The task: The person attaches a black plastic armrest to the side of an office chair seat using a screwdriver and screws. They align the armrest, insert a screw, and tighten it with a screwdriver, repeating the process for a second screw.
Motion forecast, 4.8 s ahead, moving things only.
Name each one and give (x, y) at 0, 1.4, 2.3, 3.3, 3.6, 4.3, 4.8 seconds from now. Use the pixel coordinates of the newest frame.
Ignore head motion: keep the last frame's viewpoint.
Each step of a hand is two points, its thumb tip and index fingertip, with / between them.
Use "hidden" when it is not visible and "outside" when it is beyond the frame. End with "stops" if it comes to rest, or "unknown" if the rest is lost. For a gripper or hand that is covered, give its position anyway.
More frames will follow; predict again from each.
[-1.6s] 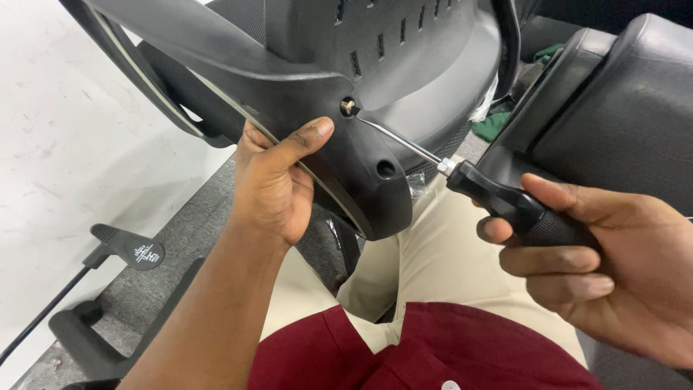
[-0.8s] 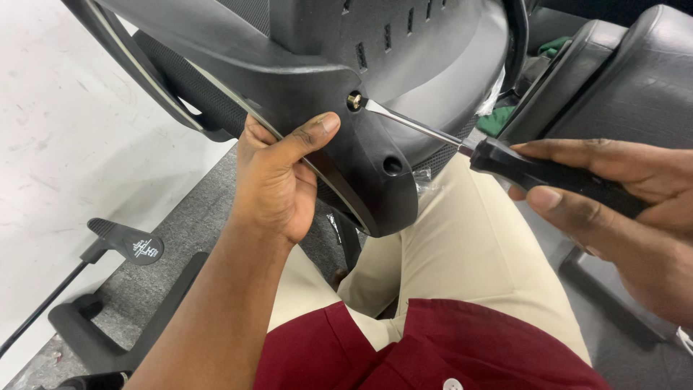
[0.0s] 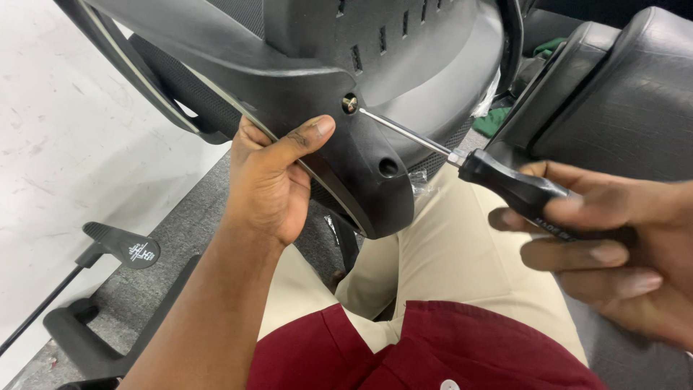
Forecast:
black plastic armrest: (256, 90) (256, 88) (239, 72) (243, 74) stops
brass screw: (350, 104) (351, 104) (363, 107) stops
left hand: (326, 126)/(303, 88) (326, 127)/(299, 87) (342, 129)/(321, 95) (337, 133)/(320, 100) stops
right hand: (545, 189)/(507, 195) (546, 168)/(514, 163) (520, 206)/(508, 196) (531, 202)/(533, 178) (524, 202)/(515, 178) (549, 198)/(529, 173) (550, 197)/(528, 173)

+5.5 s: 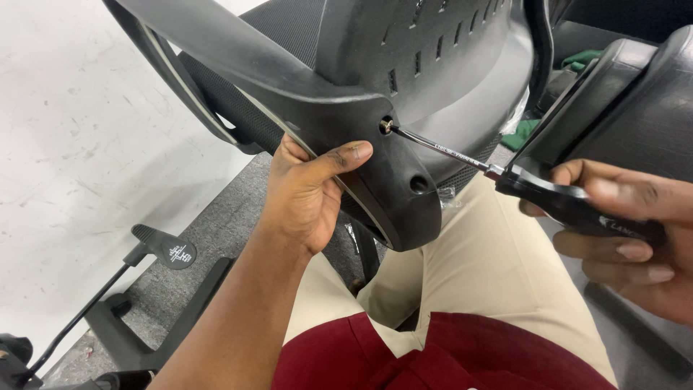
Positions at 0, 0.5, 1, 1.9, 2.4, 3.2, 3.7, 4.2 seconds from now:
black-handled screwdriver: (520, 184) (520, 184) (518, 186) (516, 190) (513, 184) (509, 195) (514, 191) (510, 195)
right hand: (584, 186)/(555, 191) (567, 189)/(553, 193) (565, 217)/(571, 207) (574, 203)/(542, 204) (573, 178)/(531, 201) (565, 214)/(551, 215) (581, 207)/(546, 208) (565, 216)/(537, 203)

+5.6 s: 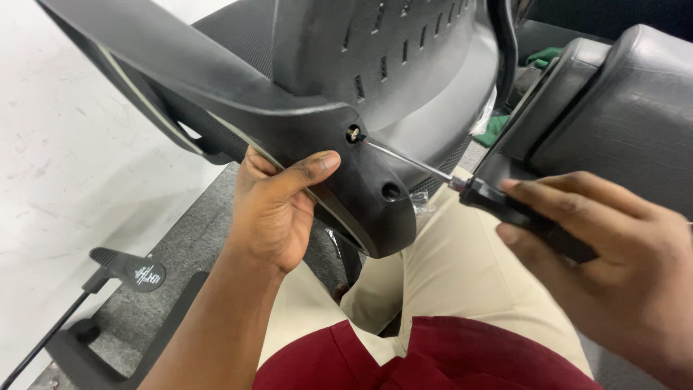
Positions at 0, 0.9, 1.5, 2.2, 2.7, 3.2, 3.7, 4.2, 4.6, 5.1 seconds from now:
right hand: (516, 230)/(521, 197) (530, 192)/(507, 229) (552, 184)/(511, 226) (546, 198)/(515, 231) (545, 198)/(509, 227) (522, 214)/(515, 190) (523, 242)/(512, 209) (543, 226)/(531, 203) (540, 228)/(535, 219) (550, 216)/(507, 244)

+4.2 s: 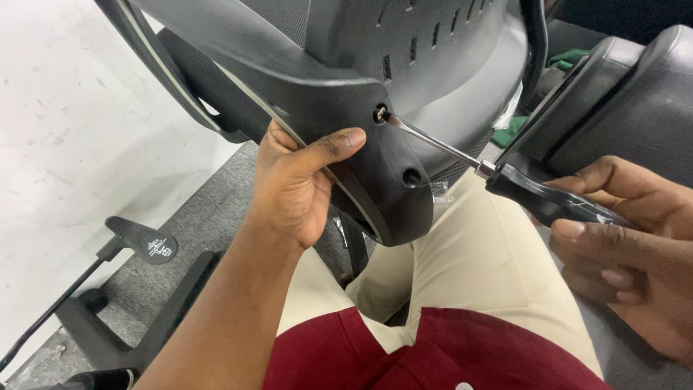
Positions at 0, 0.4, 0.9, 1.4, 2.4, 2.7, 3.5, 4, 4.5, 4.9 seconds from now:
black-handled screwdriver: (509, 183) (507, 188) (500, 200) (506, 190) (511, 185) (506, 185) (502, 188) (493, 192) (490, 195) (497, 191)
left hand: (358, 139)/(340, 103) (356, 142)/(338, 106) (354, 142)/(338, 109) (357, 140)/(339, 105) (358, 135)/(344, 105) (351, 135)/(335, 103) (344, 137)/(335, 106) (339, 137)/(338, 108) (356, 133)/(343, 93) (360, 135)/(348, 94)
right hand: (562, 224)/(550, 201) (559, 227)/(553, 218) (572, 214)/(523, 240) (577, 206)/(547, 209) (543, 226)/(551, 196) (572, 193)/(536, 210) (543, 237)/(549, 197) (560, 217)/(531, 221) (534, 216)/(515, 220) (537, 236)/(531, 206)

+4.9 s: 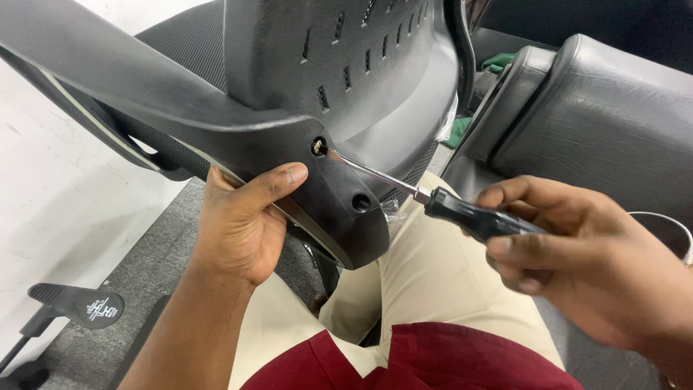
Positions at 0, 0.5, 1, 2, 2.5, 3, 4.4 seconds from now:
left hand: (300, 172)/(282, 132) (296, 168)/(274, 127) (296, 169)/(273, 127) (296, 169)/(271, 127) (295, 170)/(270, 123) (294, 170)/(267, 123) (294, 169)/(272, 127)
right hand: (486, 247)/(478, 217) (500, 230)/(495, 208) (486, 242)/(499, 212) (494, 244)/(503, 215) (494, 229)/(504, 204) (484, 236)/(493, 208) (495, 244)/(516, 200)

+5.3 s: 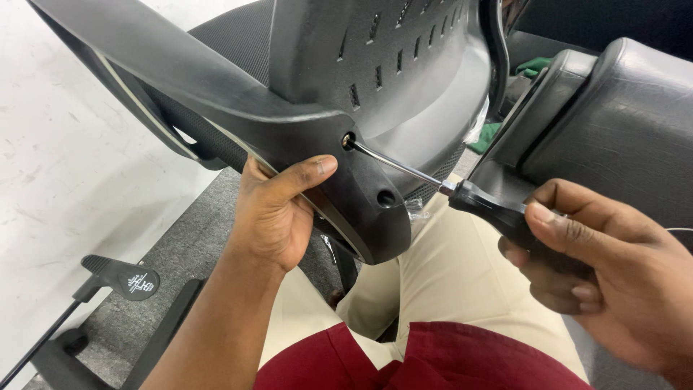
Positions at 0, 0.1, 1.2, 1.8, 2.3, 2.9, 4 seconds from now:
black-handled screwdriver: (470, 199) (466, 203) (468, 200) (468, 204) (469, 201) (459, 208) (472, 195)
right hand: (540, 204)/(526, 226) (533, 208)/(520, 224) (532, 204)/(508, 208) (517, 245)/(527, 214) (515, 235)/(524, 214) (523, 212)/(495, 233) (524, 223)/(513, 211)

